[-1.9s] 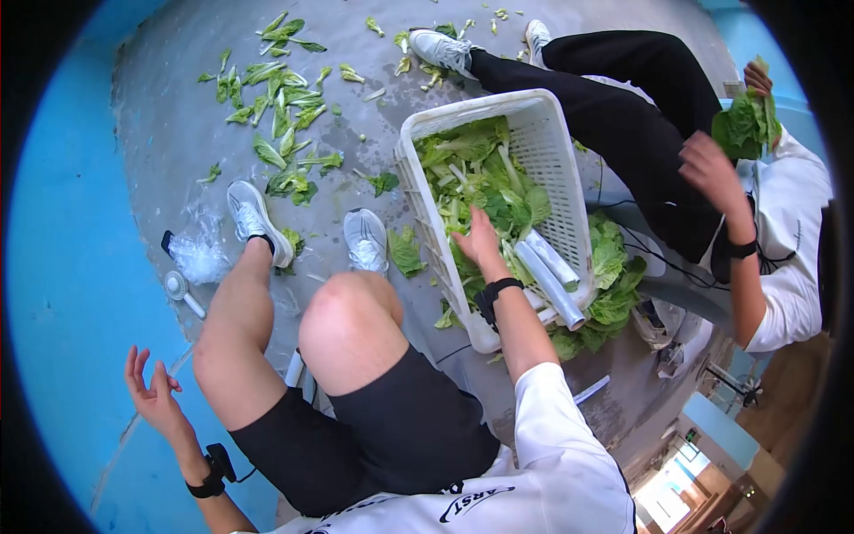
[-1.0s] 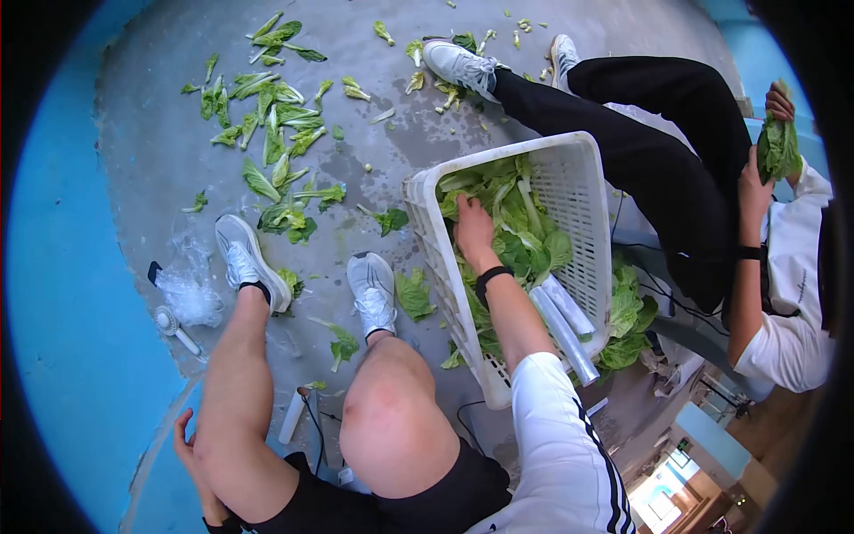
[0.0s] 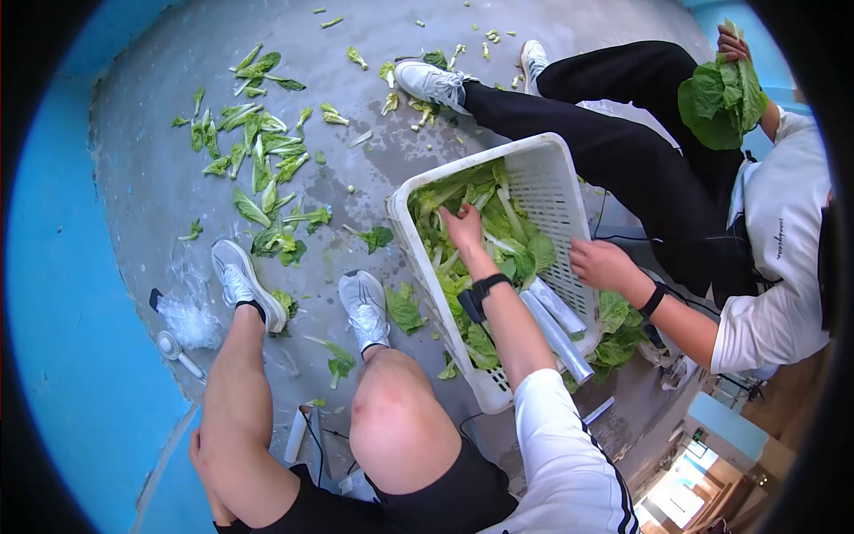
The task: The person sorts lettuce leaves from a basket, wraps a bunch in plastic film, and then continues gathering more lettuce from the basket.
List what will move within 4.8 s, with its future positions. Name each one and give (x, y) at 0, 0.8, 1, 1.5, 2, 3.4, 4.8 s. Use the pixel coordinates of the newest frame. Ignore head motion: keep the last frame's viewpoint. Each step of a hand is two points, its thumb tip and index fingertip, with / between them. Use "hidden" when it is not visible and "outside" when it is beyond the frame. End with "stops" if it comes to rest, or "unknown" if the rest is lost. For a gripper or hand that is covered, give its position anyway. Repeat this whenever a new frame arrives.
bunch of lettuce leaves: hidden hidden (467, 201) (504, 261) (491, 302) (464, 515) (238, 499)
left hand: (210, 435)/(206, 425) (214, 430)/(213, 423) (215, 434)/(215, 426) (208, 447)/(204, 436) (183, 465)/(180, 452) (510, 532)/(500, 482) outside/(354, 480)
right hand: (442, 208)/(460, 204) (443, 199)/(459, 193) (455, 216)/(471, 206) (503, 304)/(518, 275) (493, 339)/(506, 325) outside/(484, 504) (573, 425)/(559, 417)

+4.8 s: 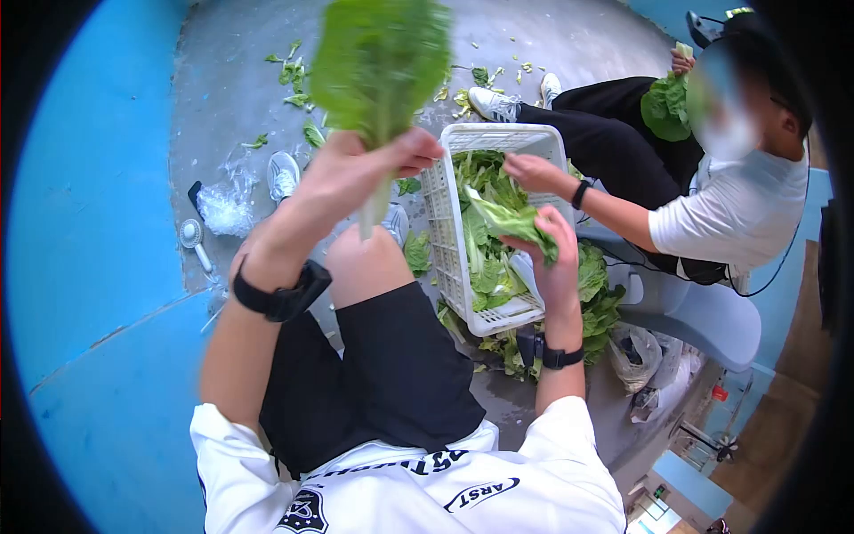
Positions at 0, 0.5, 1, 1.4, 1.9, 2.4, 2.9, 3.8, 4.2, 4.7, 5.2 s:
bunch of lettuce leaves: (380, 93) (395, 108) (236, 124) (209, 164) (210, 199) (213, 283) (230, 263) (203, 269) (235, 223) (248, 184) (127, 271)
broad green lettuce leaf: hidden hidden (476, 231) (498, 221) (523, 237) (516, 220) (518, 218) (317, 197) (335, 163) hidden hidden
left hand: (417, 131)/(424, 132) (440, 151)/(420, 154) (262, 134)/(255, 160) (226, 175)/(237, 178) (235, 221)/(258, 230) (258, 300)/(281, 306) (273, 278)/(296, 264) (261, 274)/(286, 231) (278, 215)/(308, 207) (292, 190)/(305, 192) (129, 268)/(143, 295)
right hand: (543, 221)/(533, 219) (499, 163)/(501, 171) (471, 259)/(487, 259) (497, 249)/(500, 246) (515, 266)/(525, 263) (514, 258)/(517, 250) (527, 248)/(538, 246) (345, 297)/(371, 249) (346, 266)/(365, 221) (351, 314)/(356, 282) (499, 298)/(500, 290)

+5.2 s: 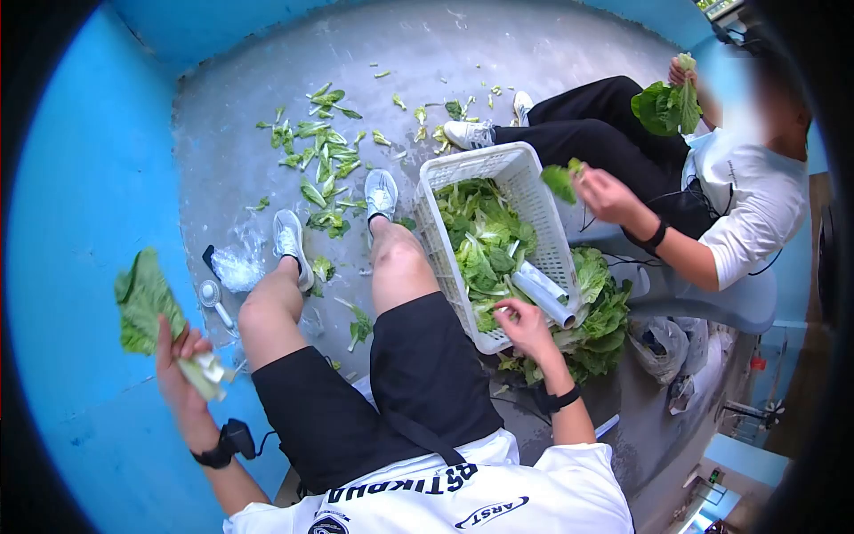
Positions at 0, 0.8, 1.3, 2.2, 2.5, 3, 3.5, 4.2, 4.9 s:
bunch of lettuce leaves: (153, 318) (151, 323) (159, 330) (151, 323) (158, 301) (165, 302) (166, 302) (165, 302) (274, 259)
broad green lettuce leaf: hidden hidden hidden hidden hidden hidden hidden (451, 204) (525, 279)
left hand: (155, 315)/(169, 339) (153, 312)/(160, 337) (164, 324)/(171, 346) (158, 319)/(164, 338) (167, 297)/(173, 320) (170, 296)/(176, 317) (172, 297)/(178, 317) (165, 301)/(176, 314) (287, 281)/(304, 293)
right hand: (499, 313)/(500, 306) (455, 255)/(472, 238) (465, 267)/(470, 266) (472, 279)/(468, 260) (493, 256)/(492, 238) (476, 246)/(491, 240) (480, 211)/(484, 211) (455, 223)/(465, 216) (517, 254)/(521, 249)

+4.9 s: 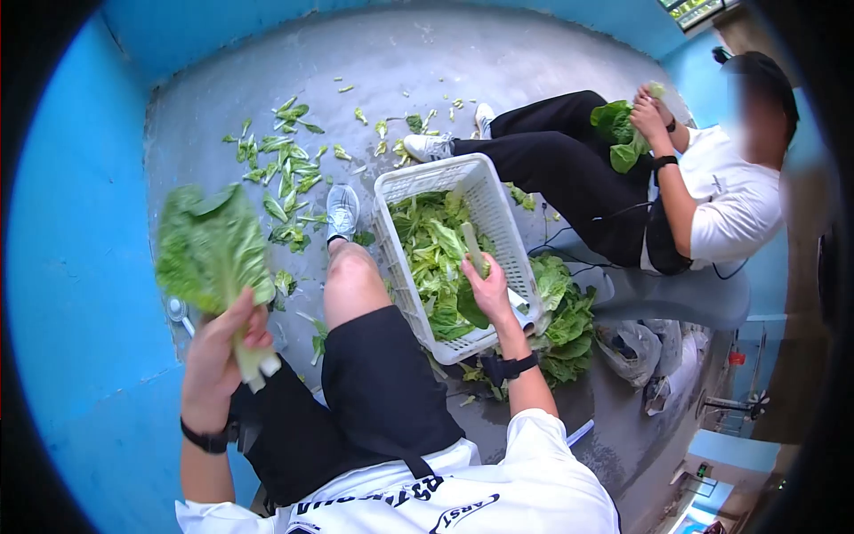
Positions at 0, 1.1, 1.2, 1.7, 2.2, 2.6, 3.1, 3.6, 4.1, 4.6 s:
bunch of lettuce leaves: (220, 267) (187, 246) (184, 247) (180, 258) (186, 251) (192, 254) (203, 249) (157, 295) (119, 355) (127, 353)
broad green lettuce leaf: (474, 287) (284, 298) (281, 300) (239, 276) (237, 212) (236, 232) hidden hidden hidden hidden
left hand: (231, 287)/(247, 300) (210, 247)/(220, 240) (205, 250)/(218, 240) (208, 252)/(221, 250) (209, 252)/(232, 252) (216, 259)/(239, 242) (233, 277)/(258, 259) (208, 332)/(208, 324) (136, 344)/(145, 351) (146, 348)/(151, 354)
right hand: (465, 263)/(469, 257) (268, 264)/(270, 245) (267, 267)/(265, 251) (262, 282)/(235, 266) (260, 282)/(263, 254) (259, 284)/(269, 247) (249, 304)/(250, 284) (384, 344)/(387, 321) (438, 302)/(448, 308) (402, 244)/(407, 219)

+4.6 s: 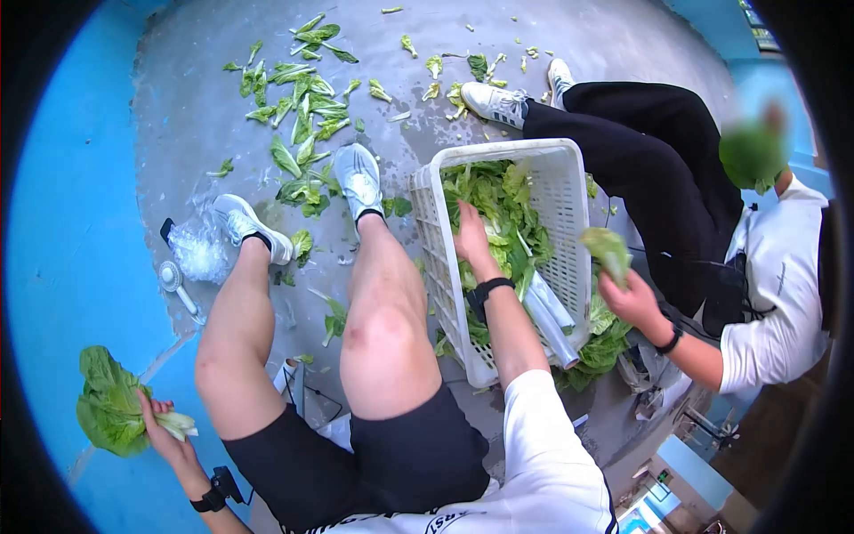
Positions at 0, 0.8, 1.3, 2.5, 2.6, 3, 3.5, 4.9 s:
bunch of lettuce leaves: (120, 406) (121, 391) (133, 376) (129, 394) (128, 391) (129, 380) (129, 379) (131, 370)
handful of loose lettuce: hidden hidden (492, 201) (503, 207) (513, 222) (541, 211) (491, 192) (491, 192)
left hand: (139, 394)/(146, 396) (143, 386)/(151, 391) (159, 369)/(166, 375) (152, 393)/(165, 393) (151, 391)/(165, 394) (155, 374)/(161, 378) stops
right hand: (449, 230)/(460, 199) (482, 258)/(477, 240) (474, 234)/(487, 229) (496, 228)/(515, 222) (506, 236)/(528, 229) (535, 236)/(566, 222) (480, 205)/(490, 183) (491, 247)/(499, 237)

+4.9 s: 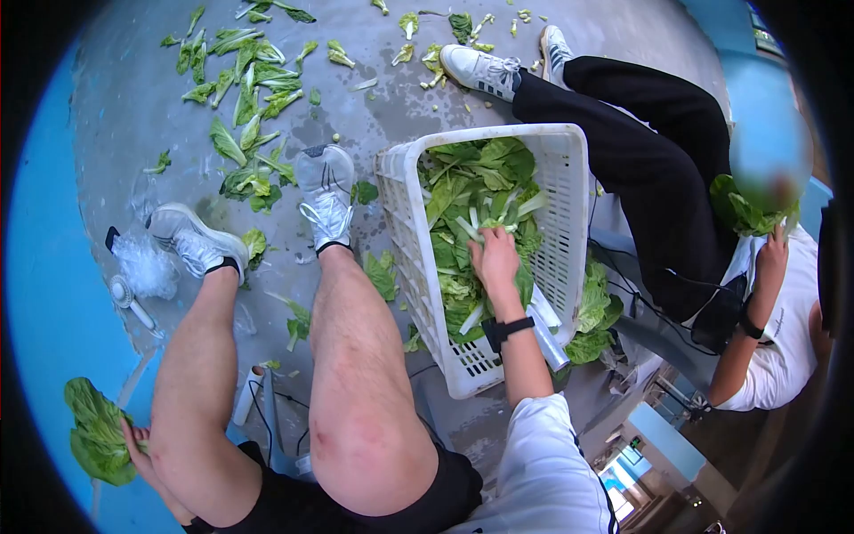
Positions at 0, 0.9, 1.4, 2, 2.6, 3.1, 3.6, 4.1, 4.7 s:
bunch of lettuce leaves: (103, 433) (98, 419) (99, 421) (111, 503) outside hidden hidden hidden hidden
dark green lettuce leaves: hidden hidden (497, 269) (509, 319) hidden hidden outside hidden hidden
left hand: (124, 425)/(133, 435) (130, 420)/(121, 404) (126, 410)/(134, 427) (110, 496)/(121, 503) outside unknown
right hand: (473, 244)/(483, 232) (459, 235)/(475, 236) (502, 247)/(506, 254) (529, 307)/(545, 286) outside unknown

